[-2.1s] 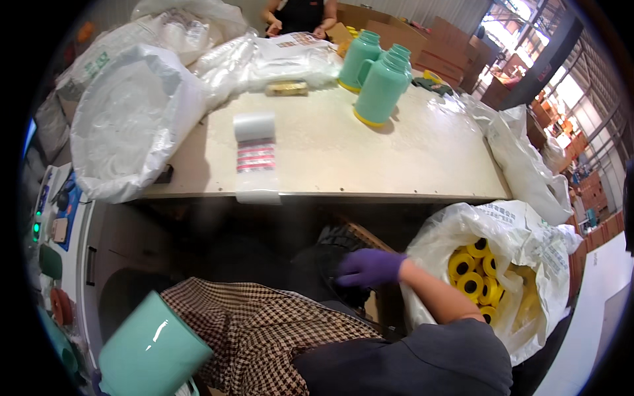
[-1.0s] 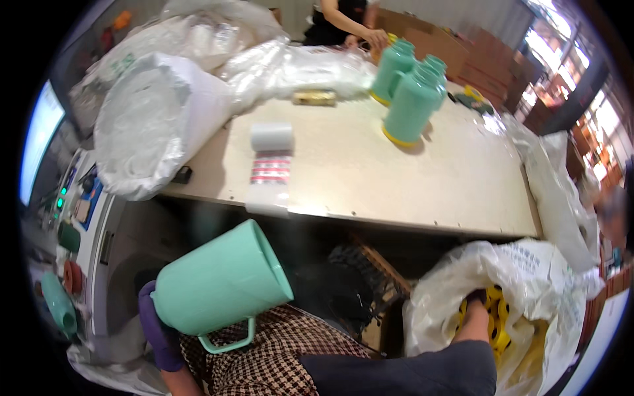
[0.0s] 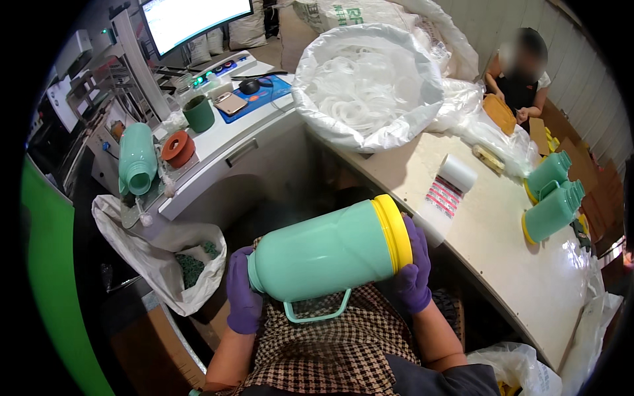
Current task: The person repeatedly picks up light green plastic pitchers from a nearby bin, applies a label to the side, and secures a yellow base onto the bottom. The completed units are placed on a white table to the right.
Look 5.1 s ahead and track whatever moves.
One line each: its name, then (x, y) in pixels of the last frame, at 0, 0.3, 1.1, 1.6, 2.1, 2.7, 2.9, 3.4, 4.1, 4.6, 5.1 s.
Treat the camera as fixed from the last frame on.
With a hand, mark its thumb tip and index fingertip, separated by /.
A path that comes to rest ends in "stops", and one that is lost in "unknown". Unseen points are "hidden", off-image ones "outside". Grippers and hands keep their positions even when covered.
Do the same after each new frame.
light green plastic pitcher: (322, 253) (321, 265) (442, 305) (544, 242) (543, 240) (541, 234) stops
light green plastic pitcher: hidden hidden hidden hidden outside outside (203, 389) (201, 281) (230, 296) (228, 283) (227, 289)
yellow plastic base: (393, 233) (392, 238) (490, 256) (516, 260) hidden hidden hidden (517, 245) stops
green plastic sprue scrap: hidden hidden hidden hidden hidden hidden hidden (233, 293) (255, 314) (268, 310) (281, 307)
left hand: (250, 264)/(255, 252) (237, 265)/(246, 257) (397, 316)/(417, 273) (296, 272)/(303, 262) (201, 379)/(194, 380) (207, 385)/(202, 387) (194, 366)/(183, 366) (248, 310)/(220, 271) (273, 311)/(248, 286) (289, 303)/(276, 277) (295, 307)/(281, 280)
right hand: (406, 267)/(405, 215) (405, 257)/(395, 221) (409, 333)/(445, 265) (528, 249)/(549, 255) (442, 227)/(469, 211) (361, 264)/(352, 248) (347, 266)/(336, 254) (251, 292)/(240, 269) (271, 335)/(250, 307) (290, 315)/(276, 296) (301, 316)/(289, 300)

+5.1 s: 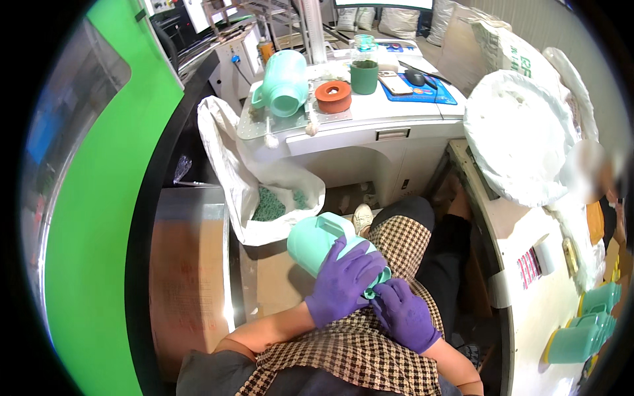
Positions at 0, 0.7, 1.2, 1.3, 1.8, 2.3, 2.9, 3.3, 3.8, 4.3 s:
light green plastic pitcher: (325, 247) (321, 264) (333, 253) (333, 254) (337, 253) (356, 246) (356, 240) (393, 254) (399, 253) (402, 255)
translucent white ring: hidden hidden hidden hidden (450, 187) (413, 224) (367, 264) hidden hidden hidden
red and white label: hidden hidden hidden hidden hidden hidden hidden hidden (523, 265) (436, 233)
green plastic sprue scrap: (372, 290) (284, 182) hidden hidden hidden hidden hidden hidden hidden hidden
left hand: (376, 296)/(385, 266) (341, 288)/(335, 275) (346, 278)/(336, 264) (346, 280)/(337, 265) (334, 270)/(317, 223) (361, 285)/(354, 236) (370, 282)/(373, 247) (360, 310)/(379, 329) (368, 322)/(386, 334) (371, 321)/(392, 340)
right hand: (378, 306)/(379, 288) (311, 242)/(321, 192) (518, 171)/(517, 161) (518, 170)/(517, 163) (451, 206)/(458, 195) (344, 278)/(343, 264) (369, 299)/(362, 282) (525, 278)/(530, 274) (519, 267)/(522, 267) (449, 230)/(451, 236)

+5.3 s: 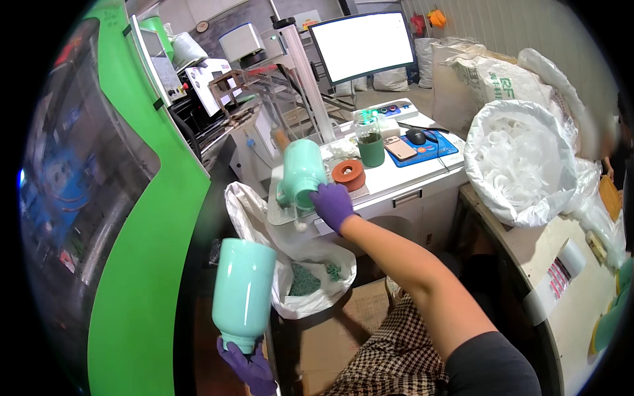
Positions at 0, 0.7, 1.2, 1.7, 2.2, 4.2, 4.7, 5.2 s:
light green plastic pitcher: (303, 172) (450, 348) (428, 356) (397, 331) (432, 304) (476, 311) (549, 335) hidden
light green plastic pitcher: (244, 292) (290, 176) stops
yellow plastic base: hidden hidden hidden hidden hidden (521, 314) (564, 336) (580, 344)
left hand: (249, 348)/(225, 338) (319, 201)/(304, 187) (359, 224)/(334, 188) (351, 312)/(358, 272) (382, 275)/(391, 259) (384, 294)/(390, 289) (467, 360)/(481, 300) (437, 324)/(446, 309)
right hand: (316, 206)/(311, 202) (514, 334)/(515, 323) (448, 350)/(463, 330) (454, 367)/(456, 355) unknown

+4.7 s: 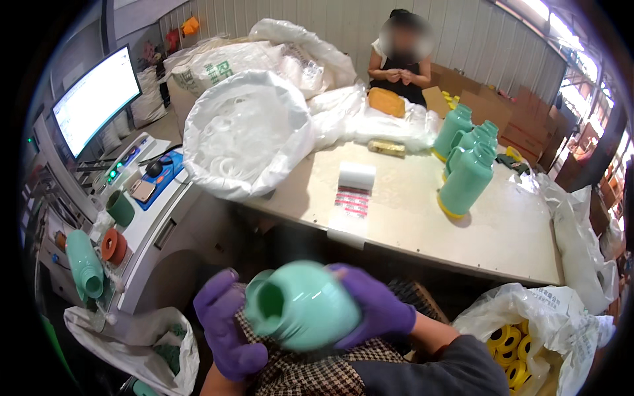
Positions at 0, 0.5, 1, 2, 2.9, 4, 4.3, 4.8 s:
light green plastic pitcher: (305, 306) (462, 199) (470, 200) stops
light green plastic pitcher: (145, 390) (145, 390) (145, 390) outside (151, 392) (184, 349) (187, 343) (214, 376)
yellow plastic base: (399, 248) (441, 231) (453, 223) stops
green plastic sprue scrap: hidden hidden hidden hidden (157, 392) hidden hidden (167, 349)
left hand: (263, 358)/(236, 296) (250, 324)/(246, 308) (218, 348)/(207, 339) outside (173, 391)/(135, 382) (254, 339)/(237, 317) (254, 331)/(245, 313) (241, 377)/(198, 368)
right hand: (342, 338)/(339, 263) (451, 208)/(485, 199) (398, 217)/(416, 197) (378, 218)/(365, 212) (272, 302)/(259, 302) (260, 342)/(245, 327) (266, 341)/(251, 330) (194, 346)/(160, 340)

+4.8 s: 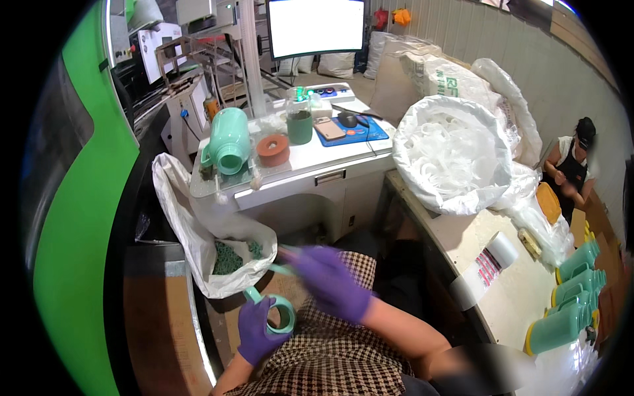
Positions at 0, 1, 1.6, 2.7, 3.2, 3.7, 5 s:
light green plastic pitcher: (274, 313) (282, 295) (294, 284) (331, 280) (352, 292) (357, 290) (181, 258)
translucent white ring: hidden (340, 266) (313, 297) hidden hidden hidden hidden
red and white label: hidden hidden hidden hidden (483, 272) (434, 275) hidden
left hand: (291, 330)/(267, 296) (293, 314)/(257, 271) (317, 307)/(293, 264) (313, 331)/(324, 330) (328, 347)/(335, 348) (334, 340)/(353, 345) (191, 316)/(160, 309)
right hand: (306, 285)/(289, 260) (358, 271)/(356, 255) (323, 313)/(316, 301) (463, 281)/(467, 276) (481, 275)/(486, 273) (444, 273)/(444, 274) (252, 163)/(245, 157)

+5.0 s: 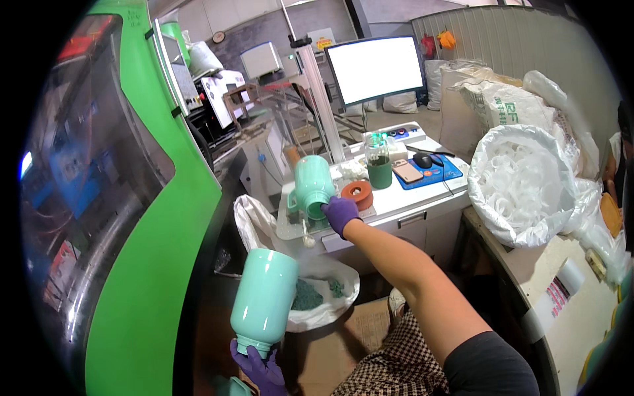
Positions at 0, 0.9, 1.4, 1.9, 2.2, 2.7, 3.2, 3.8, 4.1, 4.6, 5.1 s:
light green plastic pitcher: (313, 184) (469, 348) (448, 355) (447, 331) (415, 329) (439, 326) (464, 352) (472, 330) (484, 331) (471, 328) (498, 361)
light green plastic pitcher: (265, 299) (306, 193) stops
yellow plastic base: hidden hidden hidden hidden hidden hidden hidden hidden (534, 315) (520, 326) (517, 395)
left hand: (268, 350)/(238, 341) (327, 222)/(316, 204) (339, 220)/(311, 198) (426, 339)/(431, 298) (377, 278)/(383, 272) (409, 284)/(415, 273) (430, 313)/(436, 307) (415, 310)/(423, 310) (416, 328)/(418, 317) (398, 314)/(406, 312) (436, 315)/(445, 309)
right hand: (330, 214)/(323, 208) (519, 351)/(522, 335) (473, 359)/(486, 344) (488, 364)/(490, 347) unknown

